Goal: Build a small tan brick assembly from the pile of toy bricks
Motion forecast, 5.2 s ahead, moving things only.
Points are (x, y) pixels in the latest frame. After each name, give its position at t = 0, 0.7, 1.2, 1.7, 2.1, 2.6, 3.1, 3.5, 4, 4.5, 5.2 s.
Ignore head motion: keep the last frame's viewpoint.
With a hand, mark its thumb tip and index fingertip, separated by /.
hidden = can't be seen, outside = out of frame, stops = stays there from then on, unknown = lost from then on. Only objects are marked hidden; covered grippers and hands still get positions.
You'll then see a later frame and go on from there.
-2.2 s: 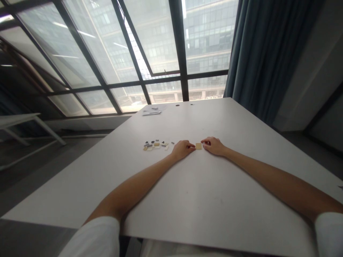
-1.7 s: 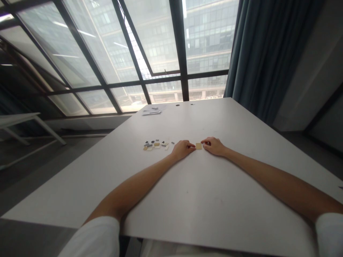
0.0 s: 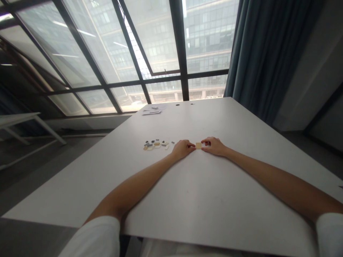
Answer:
left hand: (195, 148)/(195, 147) (194, 148)/(196, 148) (193, 149)/(196, 149) (191, 146)/(191, 149) (189, 145)/(190, 149) (188, 144)/(189, 148) (186, 141)/(187, 144) (186, 143)/(187, 147) (184, 147)/(186, 152) (187, 145)/(188, 149) (189, 147)/(189, 152)
right hand: (202, 148)/(201, 144) (207, 143)/(203, 143) (207, 143)/(204, 145) (207, 141)/(207, 147) (209, 140)/(208, 145) (212, 137)/(210, 142) (221, 135)/(217, 139) (223, 137)/(221, 140) (229, 139)/(229, 145) (227, 137)/(226, 141) (227, 139)/(226, 142)

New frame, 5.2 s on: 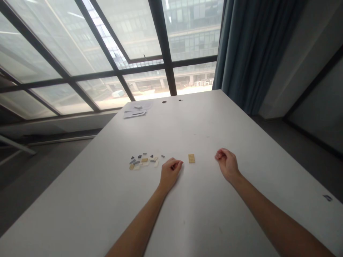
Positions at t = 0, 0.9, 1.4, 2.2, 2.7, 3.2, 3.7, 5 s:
small white toy brick: hidden hidden hidden hidden hidden (126, 171) (125, 172) (167, 160)
left hand: (181, 162)/(182, 166) (180, 162)/(182, 165) (146, 149)/(149, 149) (129, 163)/(131, 159) (139, 167)/(139, 162) (134, 175)/(135, 165) (130, 175)/(129, 170) (167, 163)/(168, 160)

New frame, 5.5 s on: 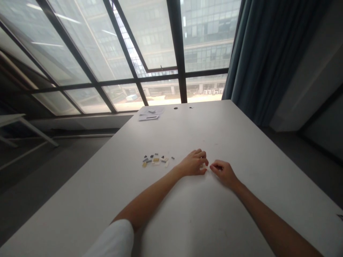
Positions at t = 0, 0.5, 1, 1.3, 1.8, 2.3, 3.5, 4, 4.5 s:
small white toy brick: (207, 168) (212, 161) (208, 161) (209, 162) stops
left hand: (205, 169)/(207, 166) (212, 167)/(209, 158) (207, 165)/(208, 158) (207, 166)/(208, 159) (207, 167)/(208, 159) (207, 168)/(208, 162) (208, 169)/(209, 162) (209, 167)/(209, 162) (208, 166)/(209, 163)
right hand: (211, 167)/(212, 171) (215, 161)/(215, 166) (212, 165)/(209, 159) (211, 166)/(208, 159) (212, 167)/(209, 161) (211, 169)/(209, 162) (212, 169)/(210, 163) (212, 168)/(212, 163) (210, 166)/(213, 163)

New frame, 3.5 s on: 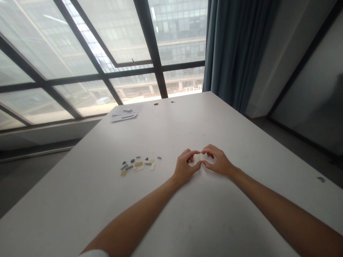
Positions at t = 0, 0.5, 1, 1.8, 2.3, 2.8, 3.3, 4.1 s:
left hand: (200, 162)/(200, 154) (200, 160)/(200, 154) (199, 158)/(200, 155) (200, 159)/(199, 154) (198, 157)/(199, 153) stops

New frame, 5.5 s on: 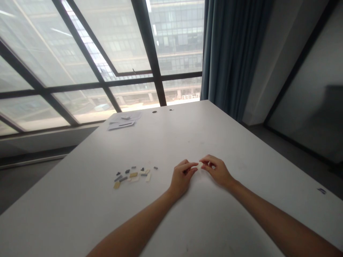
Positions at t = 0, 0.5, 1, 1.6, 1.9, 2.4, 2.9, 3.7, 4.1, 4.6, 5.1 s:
left hand: (196, 168)/(198, 166) (198, 168)/(196, 164) (195, 166)/(196, 163) (194, 166)/(195, 164) (194, 166)/(195, 164) (194, 165)/(195, 164) (184, 159)/(188, 157) stops

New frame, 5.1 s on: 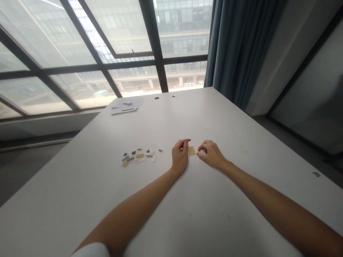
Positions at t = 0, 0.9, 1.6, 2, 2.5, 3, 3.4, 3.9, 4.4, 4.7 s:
right hand: (198, 153)/(199, 152) (202, 149)/(198, 151) (203, 147)/(199, 150) (205, 145)/(201, 147) (205, 145)/(201, 146) stops

